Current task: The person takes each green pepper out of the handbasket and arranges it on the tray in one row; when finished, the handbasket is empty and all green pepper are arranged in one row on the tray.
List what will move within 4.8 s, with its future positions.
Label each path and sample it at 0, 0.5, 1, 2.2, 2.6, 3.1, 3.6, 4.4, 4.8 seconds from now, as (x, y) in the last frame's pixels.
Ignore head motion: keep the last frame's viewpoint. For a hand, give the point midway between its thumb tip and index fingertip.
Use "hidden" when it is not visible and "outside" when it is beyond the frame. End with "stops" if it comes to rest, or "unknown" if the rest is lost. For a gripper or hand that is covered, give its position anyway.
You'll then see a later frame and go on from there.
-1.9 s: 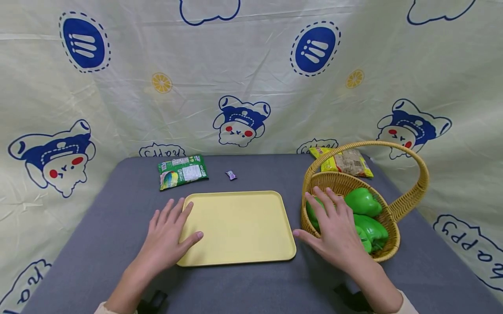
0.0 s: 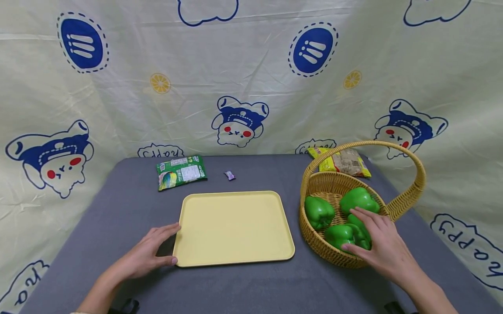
right hand: (351, 227) (355, 230) (357, 232) (345, 230) (344, 222) (343, 210) (343, 214) (347, 221) (347, 222)

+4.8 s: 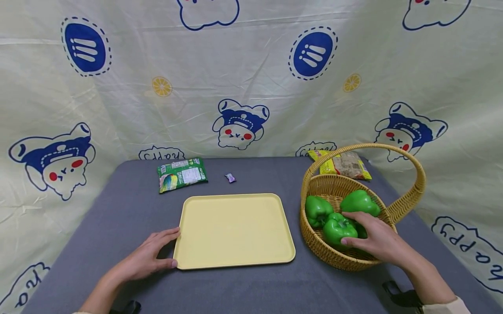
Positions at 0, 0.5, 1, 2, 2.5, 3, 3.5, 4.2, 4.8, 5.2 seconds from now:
green bell pepper: (340, 230) (344, 225) (339, 212) (275, 212) (248, 218) (226, 225) (208, 230) (192, 230) (186, 230) (186, 230)
right hand: (348, 224) (353, 220) (348, 210) (286, 210) (257, 215) (235, 221) (218, 227) (203, 226) (196, 225) (199, 224)

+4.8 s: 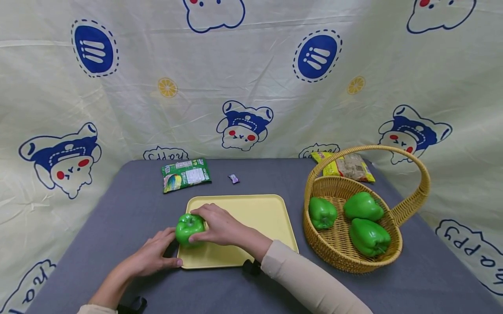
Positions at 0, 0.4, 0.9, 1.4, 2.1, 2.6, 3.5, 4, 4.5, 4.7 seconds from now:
right hand: (200, 225) (203, 224) (224, 215) (261, 208) (311, 201) (331, 195) (327, 196) (324, 203) (324, 207) (323, 208)

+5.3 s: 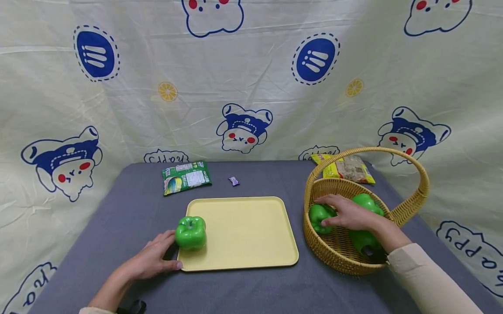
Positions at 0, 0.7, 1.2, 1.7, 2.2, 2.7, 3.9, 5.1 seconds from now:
green bell pepper: (322, 218) (323, 218) (323, 217) (323, 217) (323, 215) (329, 206) (325, 210) (269, 216)
right hand: (325, 211) (327, 210) (328, 211) (326, 211) (328, 209) (335, 200) (336, 205) (281, 212)

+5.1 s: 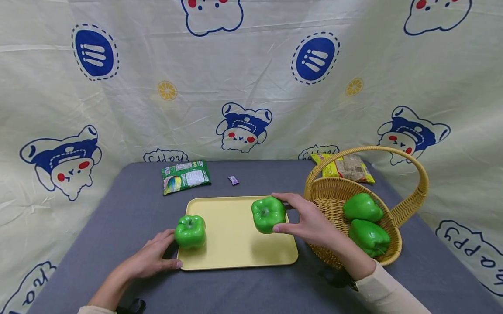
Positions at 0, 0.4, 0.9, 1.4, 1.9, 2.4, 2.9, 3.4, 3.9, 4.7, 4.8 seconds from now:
green bell pepper: (269, 215) (251, 217) (236, 221) (226, 226) (223, 227) stops
right hand: (280, 211) (263, 213) (249, 215) (240, 221) (237, 222) (235, 223) (235, 223) (234, 223) (239, 217) (273, 205) (278, 206)

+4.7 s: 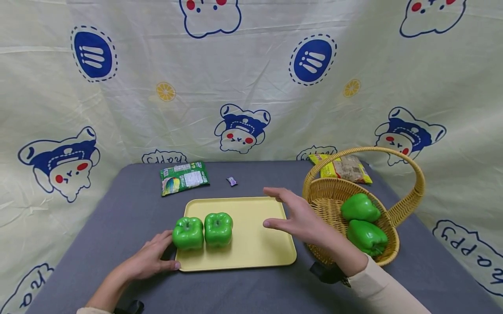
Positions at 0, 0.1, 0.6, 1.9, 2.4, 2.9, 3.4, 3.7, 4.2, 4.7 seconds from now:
green bell pepper: (367, 238) (367, 238) (367, 238) (367, 238) (365, 238) (365, 239) (363, 239) (359, 240) (355, 242) (349, 242)
right hand: (271, 206) (277, 206) (305, 211) (355, 224) (361, 228) (363, 231) (361, 235) (358, 236) stops

